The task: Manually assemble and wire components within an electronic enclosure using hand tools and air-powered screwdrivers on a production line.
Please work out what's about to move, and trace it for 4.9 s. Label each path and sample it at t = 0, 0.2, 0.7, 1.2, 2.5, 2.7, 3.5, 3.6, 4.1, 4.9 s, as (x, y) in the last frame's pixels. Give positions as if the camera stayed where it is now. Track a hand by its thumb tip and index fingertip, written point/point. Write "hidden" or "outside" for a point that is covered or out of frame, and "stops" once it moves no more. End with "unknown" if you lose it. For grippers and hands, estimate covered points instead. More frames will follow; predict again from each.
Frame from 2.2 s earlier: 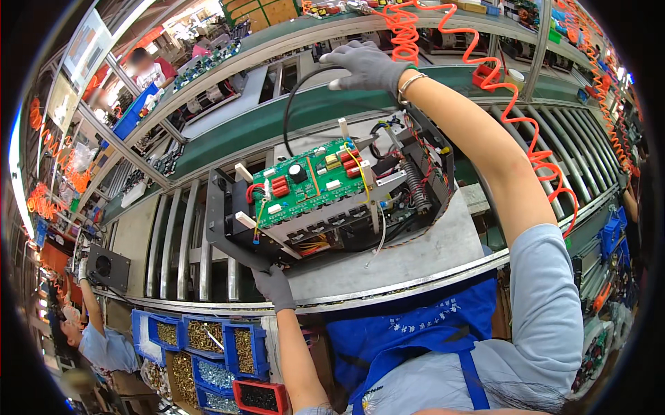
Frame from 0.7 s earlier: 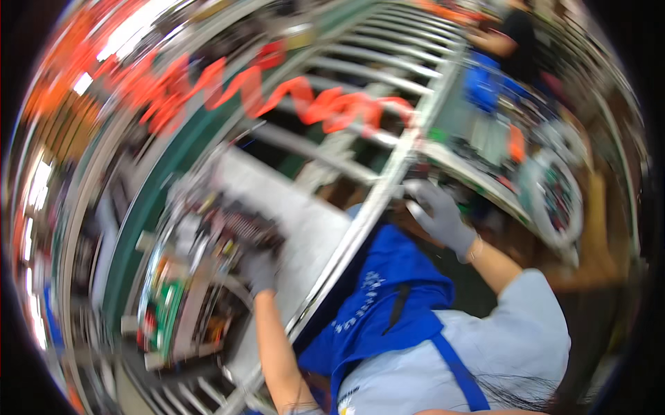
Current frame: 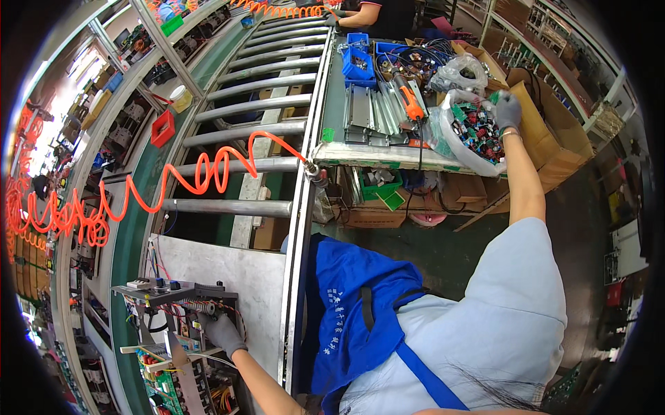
small green circuit board with red coil lead: (495, 99) (510, 69) (307, 179) (266, 335) hidden hidden hidden hidden hidden hidden
twisted red, yellow and black wire: (238, 316) (238, 316) (238, 316) (238, 316) (224, 277) (224, 283) (222, 278) (224, 279) (222, 272) (226, 271)
left hand: (213, 308)/(200, 308) (215, 313)/(200, 310) (253, 332)/(250, 306) (261, 370)/(244, 380) (219, 306)/(214, 302) (221, 313)/(219, 310) (201, 299)/(195, 298) (199, 300)/(198, 300) (206, 296)/(208, 297) (209, 301)/(218, 301)
right hand: (497, 93)/(502, 95) (520, 66)/(519, 65) (317, 178)/(302, 174) (272, 327)/(266, 325) (247, 307)/(241, 306) (247, 309)/(238, 308) (247, 307)/(241, 308) (248, 308)/(243, 308) (236, 298)/(236, 301) (240, 299)/(234, 298)

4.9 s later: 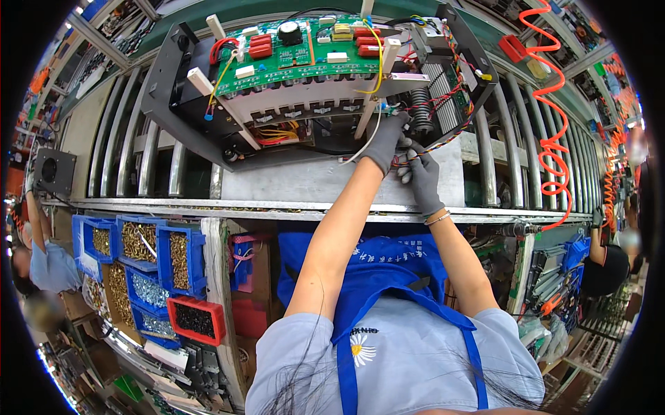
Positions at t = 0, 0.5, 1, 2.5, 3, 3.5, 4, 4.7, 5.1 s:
left hand: (404, 113)/(404, 124) (394, 106)/(403, 112) (408, 115)/(403, 111) (414, 116)/(403, 120) (412, 110)/(407, 119) (421, 109)/(411, 114) (410, 113)/(404, 116) (412, 100)/(407, 114) (407, 104)/(404, 101)

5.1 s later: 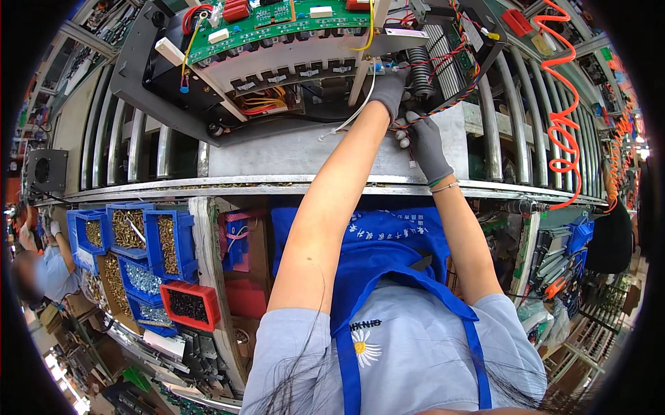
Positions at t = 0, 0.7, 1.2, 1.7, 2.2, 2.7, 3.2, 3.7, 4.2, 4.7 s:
twisted red, yellow and black wire: (452, 103) (451, 102) (450, 101) (453, 100) (455, 98) (460, 109) (455, 100) (456, 105) (467, 102) (467, 102)
left hand: (406, 70)/(403, 68) (407, 81)/(401, 88) (410, 83)/(406, 91) (410, 87)/(408, 95) (412, 95)/(413, 98) (409, 92)/(410, 100) (406, 100)/(405, 109) (418, 113)/(410, 125) (419, 112)/(415, 119) (394, 98)/(403, 112)
right hand: (410, 113)/(405, 115) (406, 115)/(400, 115) (405, 112)/(398, 113) (406, 103)/(401, 110) (407, 105)/(402, 109) (412, 111)/(406, 111) (400, 108)/(397, 113) (414, 126)/(417, 128) (422, 125)/(417, 130) (422, 118)/(412, 122)

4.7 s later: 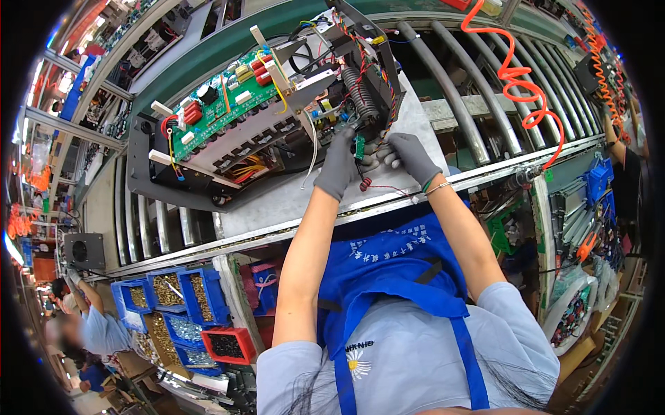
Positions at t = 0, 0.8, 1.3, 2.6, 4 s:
small green circuit board with red coil lead: (359, 147) (343, 146) (363, 156) (370, 148) (347, 145)
left hand: (353, 129)/(368, 137) (363, 156)/(355, 149) (364, 159)/(373, 155) (366, 157)/(357, 148) (371, 159)/(357, 143)
right hand: (387, 136)/(381, 143) (380, 134)/(375, 139) (373, 132)/(366, 142) (371, 145)/(372, 155) (369, 137)/(372, 144)

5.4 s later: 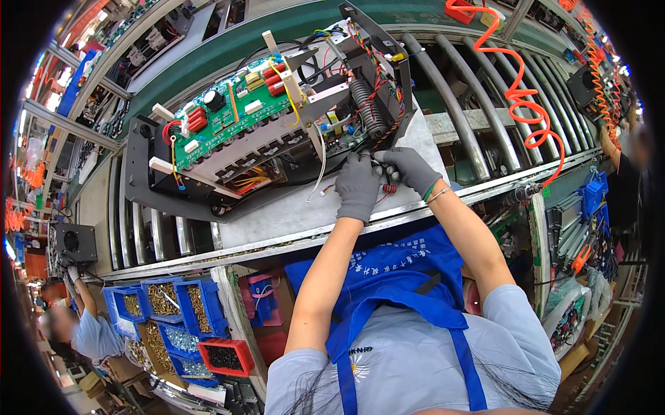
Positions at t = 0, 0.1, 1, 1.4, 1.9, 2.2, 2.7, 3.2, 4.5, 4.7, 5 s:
small green circuit board with red coil lead: (378, 169) (376, 170) (324, 180) (324, 180) (324, 180) (324, 180) (313, 179) (335, 171) (375, 168) stops
twisted red, yellow and black wire: (397, 122) (397, 122) (397, 122) (397, 134) (406, 145) (396, 141) (408, 133) (425, 127) hidden hidden hidden
left hand: (377, 169)/(364, 153) (377, 172)/(362, 153) (355, 179)/(347, 160) (354, 192)/(351, 183) (357, 211)/(348, 199) (362, 207)/(353, 197) (350, 173)/(365, 179) (359, 173)/(349, 164) (379, 190)/(366, 172) stops
right hand: (379, 154)/(382, 161) (379, 152)/(381, 158) (403, 166)/(396, 167) (370, 187)/(356, 174) (366, 206)/(360, 198) (370, 198)/(361, 188) (367, 186)/(366, 176) (367, 163)/(366, 158) (381, 128)/(379, 124) (379, 127)/(376, 124) (381, 124)/(382, 122)

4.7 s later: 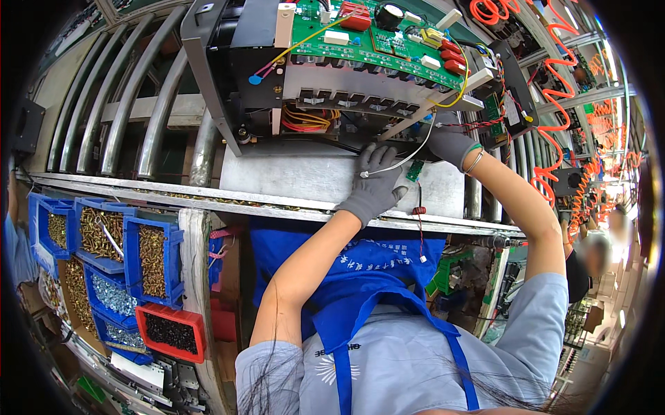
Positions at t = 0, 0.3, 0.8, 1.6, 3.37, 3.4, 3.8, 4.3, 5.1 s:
right hand: (427, 134)/(425, 130) (428, 132)/(428, 131) (426, 135)/(426, 132) (426, 134)/(419, 131) (438, 210)/(428, 198) (440, 220)/(431, 208) (433, 221)/(428, 204) (389, 215)/(382, 191) (403, 196)/(399, 188)

